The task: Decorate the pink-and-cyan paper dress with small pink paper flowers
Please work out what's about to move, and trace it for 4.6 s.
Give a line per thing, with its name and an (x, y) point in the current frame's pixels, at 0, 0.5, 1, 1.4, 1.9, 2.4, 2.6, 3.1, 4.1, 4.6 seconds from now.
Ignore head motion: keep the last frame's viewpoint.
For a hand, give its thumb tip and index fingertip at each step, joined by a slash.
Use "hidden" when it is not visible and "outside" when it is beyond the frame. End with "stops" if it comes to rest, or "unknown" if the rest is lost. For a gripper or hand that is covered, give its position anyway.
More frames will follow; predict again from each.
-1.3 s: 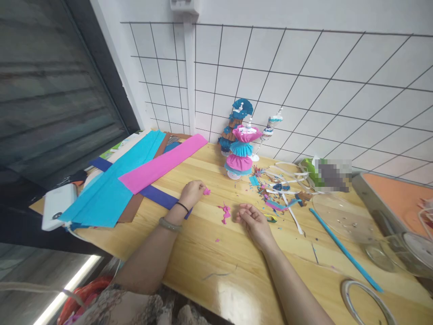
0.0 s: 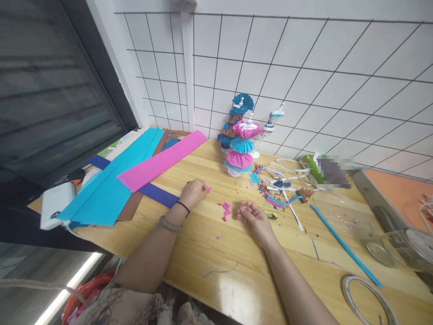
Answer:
left hand: (206, 190)/(207, 193) (207, 189)/(206, 192) (206, 188)/(205, 191) (205, 188)/(206, 192) (207, 187)/(206, 192) (206, 182)/(206, 185) (207, 184)/(206, 187) (214, 184)/(214, 188) (200, 182)/(199, 183) (224, 186)/(226, 197)

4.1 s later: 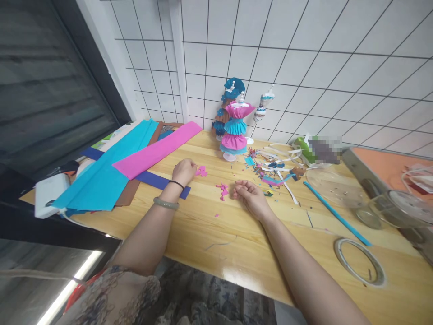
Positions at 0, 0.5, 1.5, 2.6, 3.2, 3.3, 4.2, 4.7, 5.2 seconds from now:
single small pink paper flower: hidden hidden (234, 212) (233, 189) (235, 187) stops
left hand: (196, 166)/(196, 168) (219, 165)/(222, 176) (235, 210)/(234, 205) (234, 189)/(232, 182) (234, 187)/(233, 174) (233, 185)/(232, 173) (226, 148)/(214, 138) unknown
right hand: (237, 188)/(238, 184) (236, 186)/(236, 184) (243, 181)/(244, 180) (234, 189)/(237, 180) (235, 187)/(238, 181) stops

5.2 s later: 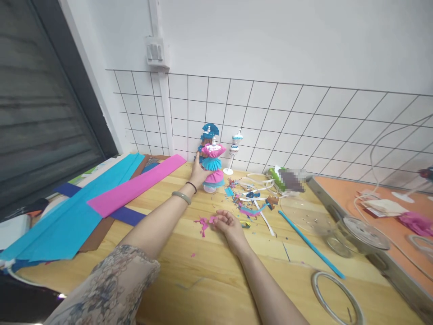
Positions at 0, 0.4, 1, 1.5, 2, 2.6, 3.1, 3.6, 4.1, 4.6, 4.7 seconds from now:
single small pink paper flower: (212, 219) (213, 221) (223, 207) (207, 183) (207, 183) (215, 203) (213, 209) (210, 204) (232, 249) (229, 253) (228, 251)
pink-and-cyan paper dress on a mini mannequin: (208, 172) (206, 176) (205, 188) stops
roll of thin white tape: (336, 299) (336, 299) (336, 299) (336, 299) (336, 299) (336, 299) (336, 299) (336, 299) (336, 299) (327, 304) (323, 300)
right hand: (214, 220)/(218, 214) (215, 222)/(217, 215) (224, 208)/(228, 201) (210, 184)/(220, 177) (210, 183)/(220, 178) (218, 205)/(226, 198) (215, 210)/(222, 202) (241, 202)/(244, 199) (309, 268)/(311, 264) (314, 304)/(313, 299) (313, 309)/(312, 303)

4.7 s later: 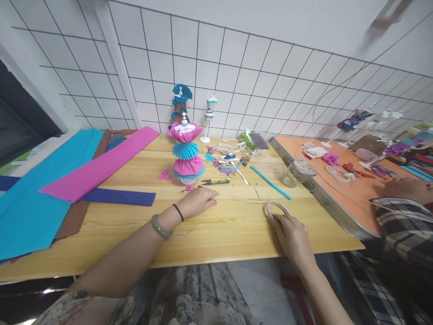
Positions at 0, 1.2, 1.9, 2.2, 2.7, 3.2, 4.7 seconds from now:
single small pink paper flower: (214, 202) hidden (222, 210) (224, 213) (224, 213) hidden hidden
roll of thin white tape: (279, 213) (250, 204) (250, 208) stops
left hand: (217, 202)/(219, 197) (223, 202)/(225, 208) (227, 211)/(225, 210) (228, 220)/(228, 216) (228, 223)/(229, 216) (225, 216)/(229, 215) (230, 223)/(230, 223)
right hand: (273, 220)/(272, 218) (246, 210)/(244, 207) (236, 216)/(234, 205) (235, 218)/(229, 215) (234, 218)/(230, 218) (233, 219)/(230, 221) (234, 222)/(230, 218)

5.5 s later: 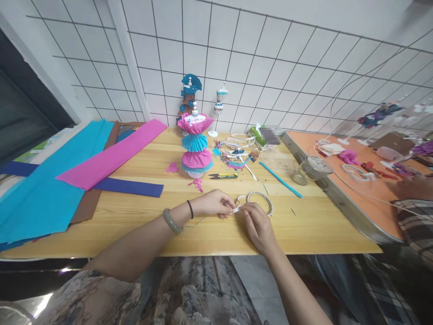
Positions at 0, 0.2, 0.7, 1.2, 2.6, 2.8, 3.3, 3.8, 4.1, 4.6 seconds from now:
yellow-and-black thread snips: (224, 176) (224, 176) (224, 176) (224, 176) (224, 176) (224, 176) (224, 176) (221, 176) (246, 180) (240, 215)
left hand: (236, 214)/(237, 212) (236, 212)/(236, 213) (236, 214)/(240, 203) (234, 212)/(238, 208) (234, 213)/(235, 209) (233, 212)/(233, 210) (231, 212)/(234, 209) (227, 215)/(230, 212) (228, 213)/(228, 212) (232, 203)/(228, 204)
right hand: (246, 214)/(239, 211) (242, 215)/(239, 213) (241, 215)/(238, 214) (242, 215)/(237, 211) (243, 209)/(239, 201) (244, 206)/(241, 199) (243, 188)/(240, 182) (225, 180)/(221, 178) (250, 182)/(246, 178) (239, 219)/(235, 211)

